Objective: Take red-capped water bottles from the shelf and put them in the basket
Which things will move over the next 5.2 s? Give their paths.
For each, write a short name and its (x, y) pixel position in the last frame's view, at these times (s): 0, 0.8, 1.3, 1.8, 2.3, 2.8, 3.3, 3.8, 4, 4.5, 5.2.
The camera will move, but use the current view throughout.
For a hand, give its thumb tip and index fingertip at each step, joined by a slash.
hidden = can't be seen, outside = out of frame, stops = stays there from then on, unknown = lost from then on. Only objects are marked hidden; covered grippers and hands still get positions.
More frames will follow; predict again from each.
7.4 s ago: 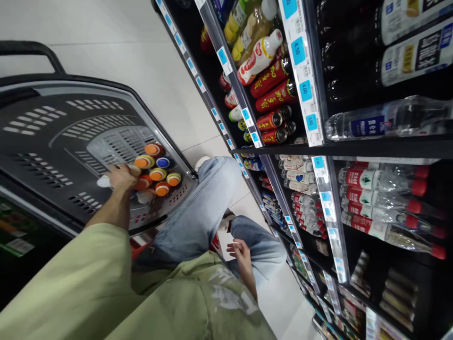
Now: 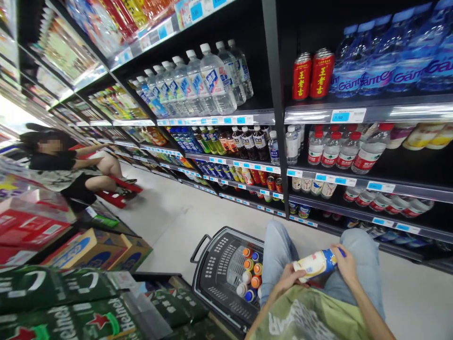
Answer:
blue and white drink bottle with blue cap: (316, 263) (310, 269) (316, 236) (338, 238) (336, 238) (331, 238) (341, 251) (339, 246) (339, 245) (337, 244) (345, 253)
left hand: (307, 277)/(305, 268) (302, 284)/(298, 274) (320, 267)/(304, 244) (329, 279)/(313, 251) (325, 275)/(320, 259) (322, 273)/(313, 259) (337, 294)/(312, 257) (331, 286)/(312, 250) (327, 282)/(312, 251) (322, 276)/(310, 256) (339, 295)/(314, 258)
right hand: (332, 246)/(331, 251) (323, 242)/(326, 252) (335, 229)/(309, 220) (365, 227)/(335, 214) (360, 227)/(329, 215) (351, 227)/(322, 221) (372, 233)/(346, 220) (369, 228)/(347, 216) (368, 227)/(345, 216) (362, 226)/(344, 218) (383, 240)/(359, 224)

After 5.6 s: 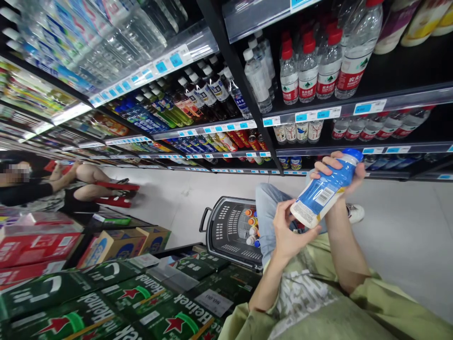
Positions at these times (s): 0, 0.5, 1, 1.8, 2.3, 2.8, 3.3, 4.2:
blue and white drink bottle with blue cap: (326, 189) (327, 185) (317, 186) (317, 191) (298, 187) (251, 219) (235, 225) (231, 233)
left hand: (320, 227)/(297, 201) (310, 220)/(297, 199) (303, 218)/(295, 207) (311, 224)/(293, 200) (276, 206)/(272, 195) (260, 213)/(257, 211) (240, 217)/(237, 220) (231, 230)/(228, 232)
right hand: (364, 164)/(342, 158) (362, 159)/(345, 150) (346, 158)/(328, 153) (349, 167)/(335, 151) (280, 179)/(290, 154) (261, 228)/(246, 197) (247, 229)/(235, 211) (258, 224)/(257, 214)

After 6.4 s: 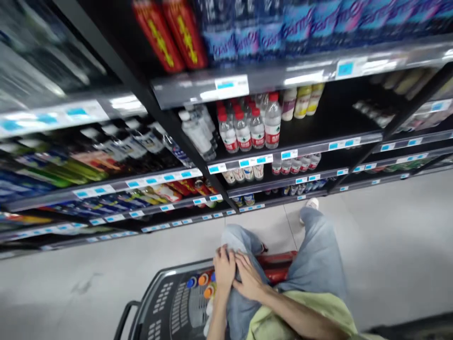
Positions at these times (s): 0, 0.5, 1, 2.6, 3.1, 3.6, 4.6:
red-capped water bottle: (273, 122) (273, 122) (273, 122) (314, 181) (299, 214) (286, 241) (291, 247)
left hand: (231, 252)/(231, 247) (237, 238)/(229, 229) (242, 228)/(234, 223) (235, 225)/(231, 225) (238, 231)/(233, 226) (296, 269)/(288, 251) (295, 274)/(293, 276)

